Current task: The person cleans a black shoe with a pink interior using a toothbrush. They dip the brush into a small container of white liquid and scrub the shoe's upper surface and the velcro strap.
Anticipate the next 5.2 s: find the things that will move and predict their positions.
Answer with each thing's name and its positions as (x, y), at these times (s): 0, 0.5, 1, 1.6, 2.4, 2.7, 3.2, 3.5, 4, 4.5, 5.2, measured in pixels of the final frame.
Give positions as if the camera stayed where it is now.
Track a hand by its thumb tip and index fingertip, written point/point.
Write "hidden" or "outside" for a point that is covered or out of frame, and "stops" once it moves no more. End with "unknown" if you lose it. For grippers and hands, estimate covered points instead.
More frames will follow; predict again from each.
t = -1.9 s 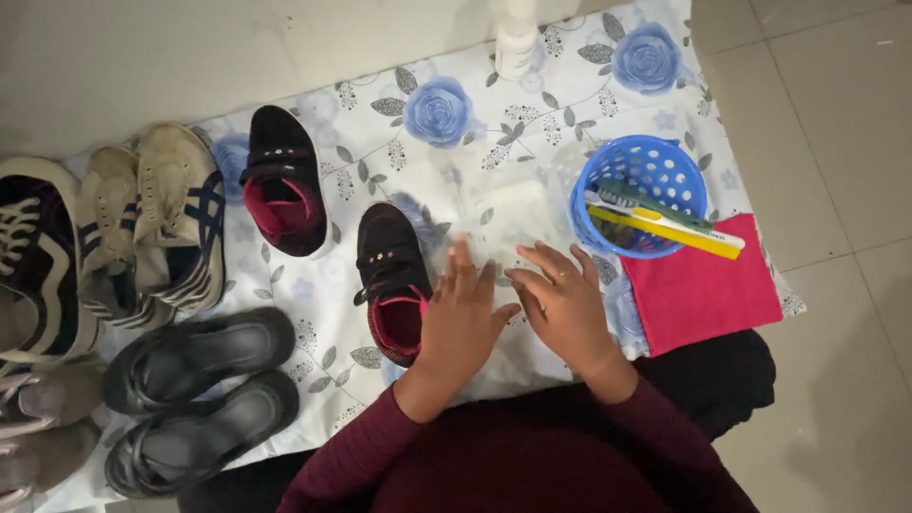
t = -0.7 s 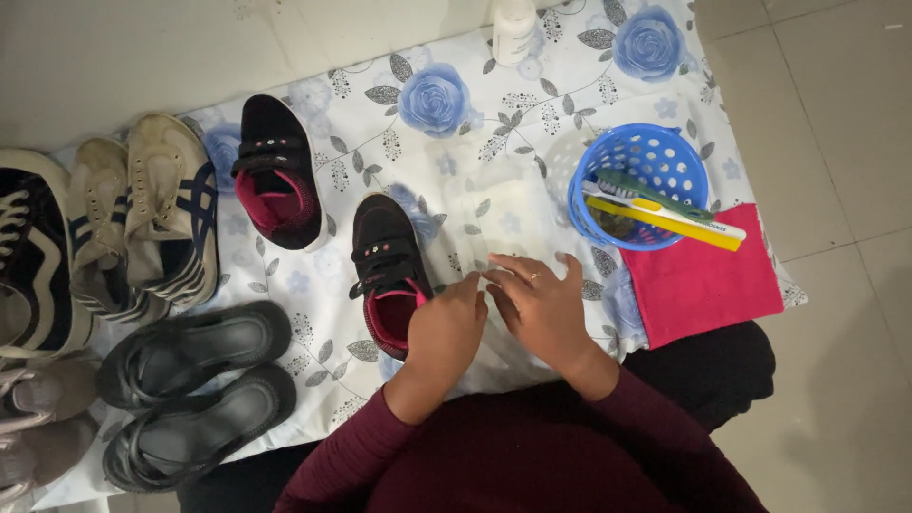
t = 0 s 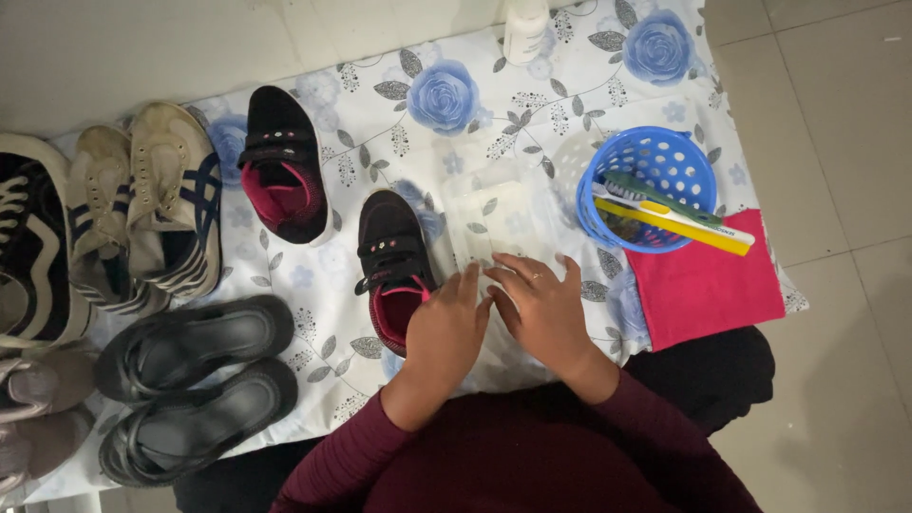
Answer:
white and yellow toothbrush: (674, 215) (674, 215) (674, 215) (674, 215) (626, 217) (628, 219) (642, 217) (608, 231) (519, 261) (509, 256) (532, 274)
blue perforated plastic basket: (648, 190) (648, 190) (655, 186) (629, 200) stops
left hand: (489, 299)/(475, 267) (569, 264)/(564, 232) (598, 233)/(613, 209) (568, 246)/(583, 226) (595, 258)/(578, 234) (594, 258)/(578, 233) (595, 259)/(579, 212) (530, 304)/(477, 218) (511, 330)/(465, 249) stops
right hand: (491, 286)/(489, 273) (574, 256)/(571, 245) (614, 246)/(611, 233) (582, 256)/(579, 242) (645, 230)/(635, 213) (646, 229)/(630, 206) (677, 237)/(655, 212) (631, 263)/(612, 222) (547, 289)/(531, 264) (538, 292)/(522, 260) (570, 310)/(549, 279)

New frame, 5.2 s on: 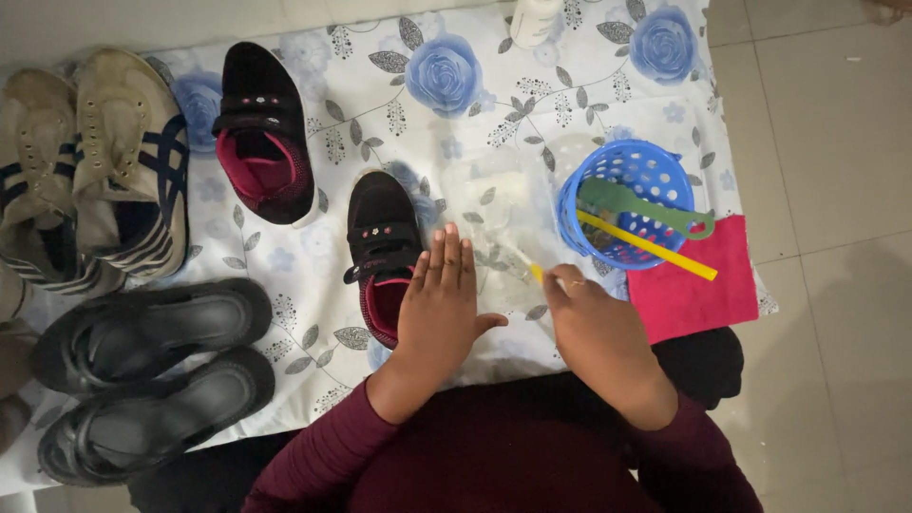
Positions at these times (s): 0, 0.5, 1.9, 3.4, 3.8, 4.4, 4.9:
white and yellow toothbrush: (537, 272) (532, 269) (514, 251) (519, 244) (510, 267) (515, 264) (502, 260)
left hand: (503, 321)/(466, 242) (503, 322)/(466, 243) (503, 322)/(466, 244) (506, 321)/(466, 245) (504, 321)/(466, 244) (505, 320)/(468, 245) (503, 316)/(497, 266)
right hand: (573, 311)/(552, 277) (564, 313)/(549, 275) (540, 292)/(527, 262) (550, 290)/(531, 251) (541, 311)/(519, 267) (539, 310)/(518, 263) (534, 301)/(508, 260)

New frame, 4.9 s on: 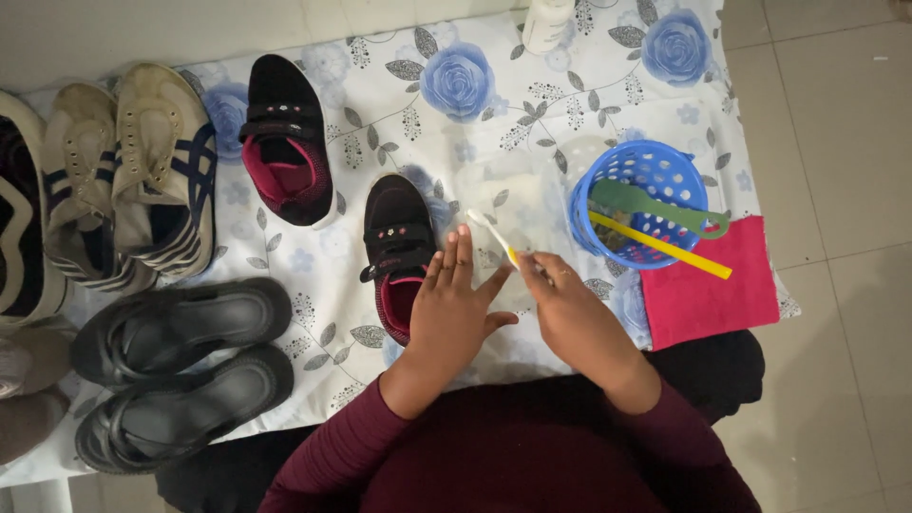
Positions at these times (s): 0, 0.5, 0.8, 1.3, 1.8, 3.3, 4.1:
white and yellow toothbrush: (513, 258) (517, 247) (520, 250) (449, 262) (442, 262) hidden hidden
left hand: (515, 314)/(508, 265) (513, 318)/(513, 269) (506, 324)/(494, 269) (447, 309)/(399, 253) (386, 266)/(345, 233) (434, 317)/(393, 269) (436, 316)/(401, 271)
right hand: (544, 298)/(519, 259) (546, 298)/(516, 249) (551, 300)/(520, 242) (500, 298)/(450, 254) (493, 303)/(445, 258) (372, 255)/(372, 256) (401, 225)/(394, 245)

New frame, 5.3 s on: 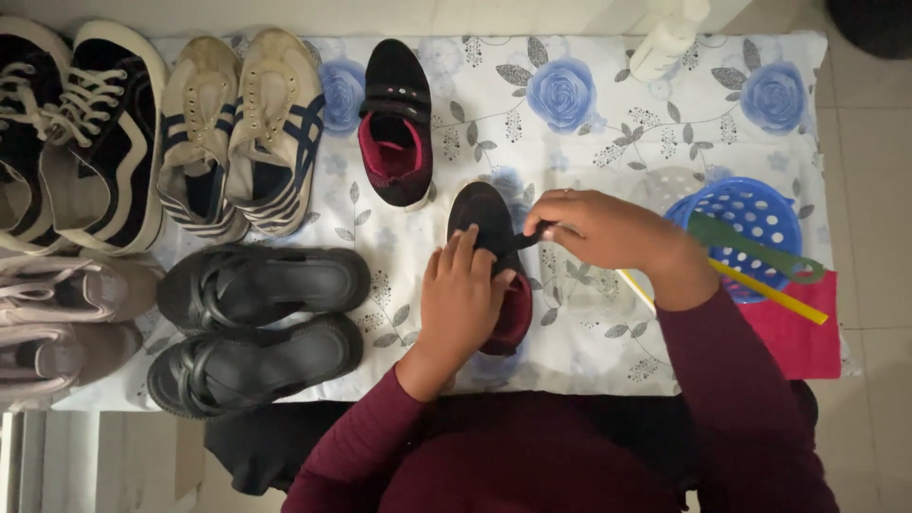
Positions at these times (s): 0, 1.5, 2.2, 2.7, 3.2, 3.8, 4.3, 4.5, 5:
white and yellow toothbrush: (636, 289) (636, 289) (636, 289) (636, 289) (636, 289) (636, 289) (636, 289) (613, 242) (648, 265)
left hand: (512, 274)/(488, 256) (513, 318)/(493, 275) (516, 318)/(490, 270) (496, 295)/(464, 253) (484, 289)/(477, 271) (482, 271)/(488, 261) (495, 269)/(489, 258) (541, 289)/(525, 255) (594, 324)/(582, 285)
right hand: (545, 234)/(535, 237) (464, 247)/(457, 250) (480, 246)/(487, 244) (497, 275)/(501, 259) (509, 281)/(507, 263) (521, 268)/(523, 279) (530, 279)/(520, 259) (601, 269)/(603, 241) (657, 305)/(648, 292)

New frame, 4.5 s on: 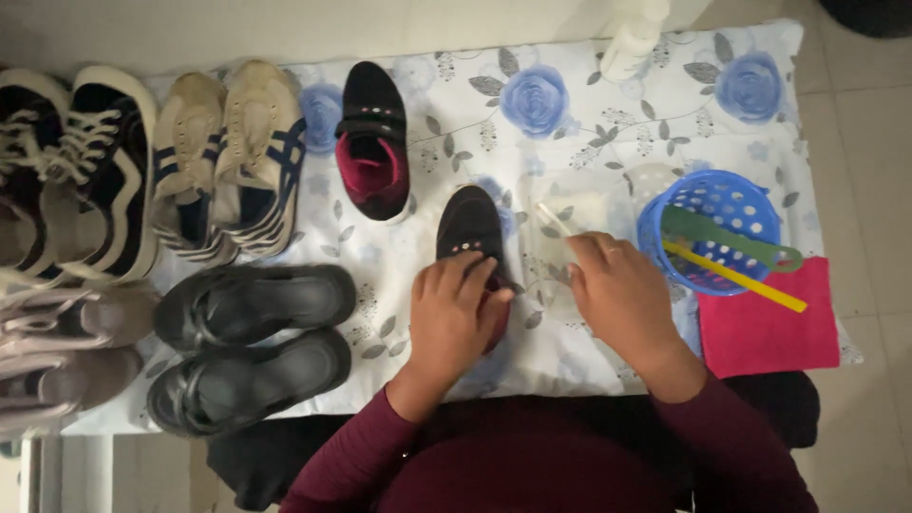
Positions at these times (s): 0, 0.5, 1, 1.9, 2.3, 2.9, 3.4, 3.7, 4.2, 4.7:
white and yellow toothbrush: (574, 242) (627, 257) (612, 259) (606, 258) (604, 254) (601, 251) (604, 242) (593, 257) (529, 270) (513, 270)
left hand: (510, 292)/(492, 260) (567, 325)/(554, 287) (574, 321)/(562, 283) (575, 322)/(549, 269) (574, 321)/(548, 268) (574, 321)/(547, 270) (572, 321)/(548, 269) (525, 302)/(507, 248) (509, 302)/(479, 256) (530, 337)/(467, 264)
right hand: (572, 270)/(573, 242) (630, 303)/(621, 290) (612, 310)/(602, 281) (599, 307)/(580, 266) (598, 312)/(580, 262) (591, 315)/(575, 251) (595, 307)/(586, 240) (605, 318)/(577, 254) (573, 322)/(533, 278) (570, 322)/(530, 284)

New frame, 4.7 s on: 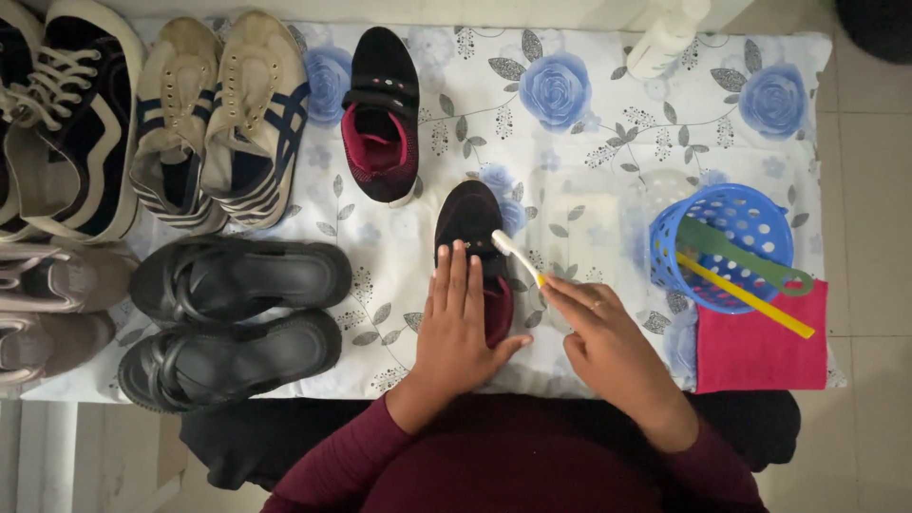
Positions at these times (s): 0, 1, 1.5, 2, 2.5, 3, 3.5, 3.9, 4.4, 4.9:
white and yellow toothbrush: (540, 279) (534, 272) (540, 250) (538, 246) (528, 243) (508, 242) (510, 234) (502, 237) stops
left hand: (534, 341)/(475, 259) (518, 322)/(464, 264) (515, 322)/(467, 266) (512, 323)/(467, 270) (512, 325)/(453, 262) (511, 323)/(439, 260) (511, 325)/(428, 262) stops
right hand: (578, 329)/(540, 286) (585, 319)/(536, 278) (602, 282)/(544, 259) (605, 268)/(547, 253) (591, 247)/(542, 244) (570, 243)/(507, 243) (576, 236)/(516, 232) (565, 236)/(504, 236) (568, 238)/(506, 241) (558, 241)/(504, 244)

